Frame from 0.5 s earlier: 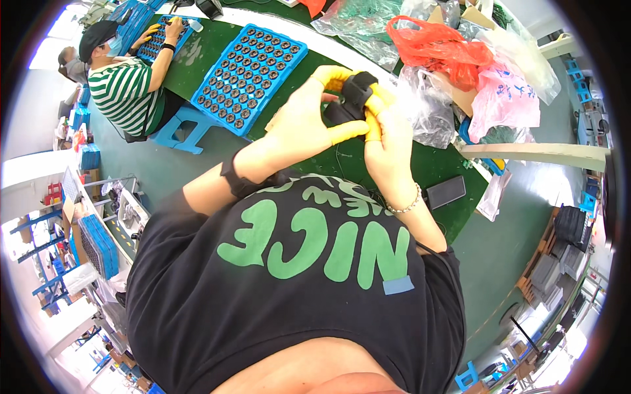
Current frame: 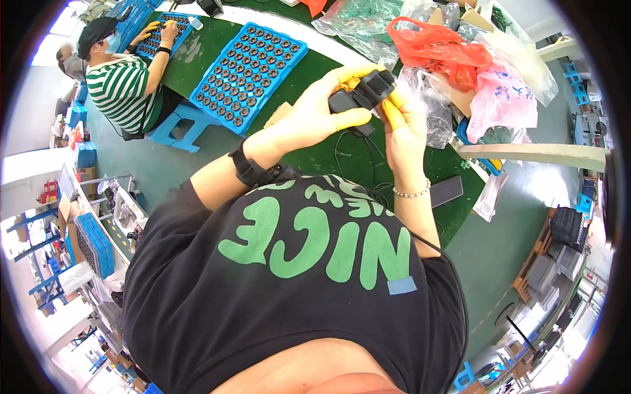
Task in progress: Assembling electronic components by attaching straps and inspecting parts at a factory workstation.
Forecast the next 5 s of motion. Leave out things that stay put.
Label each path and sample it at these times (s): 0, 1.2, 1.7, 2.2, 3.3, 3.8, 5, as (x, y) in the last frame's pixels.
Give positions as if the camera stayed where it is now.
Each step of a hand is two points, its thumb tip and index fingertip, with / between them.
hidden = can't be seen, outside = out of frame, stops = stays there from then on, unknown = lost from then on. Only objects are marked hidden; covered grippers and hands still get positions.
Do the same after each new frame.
black wrist camera with strap and cable: (359, 98) (355, 100) (372, 94) (396, 70) (362, 81) hidden (398, 126)
left hand: (368, 118)/(373, 74) (360, 107)/(360, 82) (375, 105)/(376, 92) (385, 116)/(387, 104) (388, 128)/(417, 124) (375, 129)/(412, 128) (416, 130)/(403, 83)
right hand: (386, 106)/(381, 84) (351, 55)/(359, 46) (369, 52)/(362, 55) (399, 34)/(382, 32) (322, 55)/(327, 41) (320, 73)/(323, 58) (432, 28)/(416, 15)

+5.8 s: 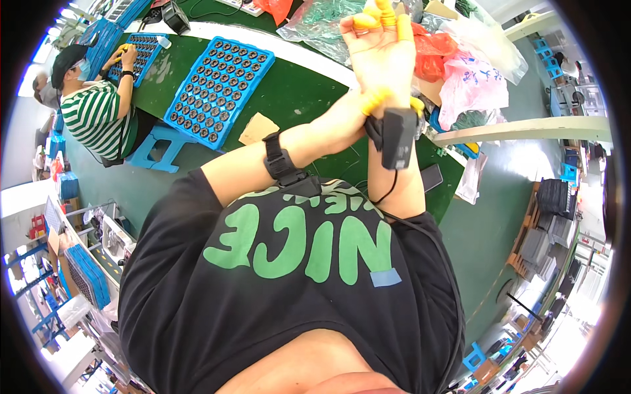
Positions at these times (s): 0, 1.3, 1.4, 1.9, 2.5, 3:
black wrist camera with strap and cable: (395, 136) (496, 137) (501, 117) (495, 95) (466, 77) (393, 94)
left hand: (387, 85)/(405, 89) (431, 112)/(437, 97) (433, 100)/(438, 83) (434, 83)/(437, 68) (421, 64)/(432, 53) (383, 94)/(379, 69)
right hand: (402, 19)/(379, 4) (502, 29)/(511, 16) (505, 44)/(514, 26) (494, 28)/(496, 19) (471, 20)/(471, 16) (438, 11)/(431, 3)

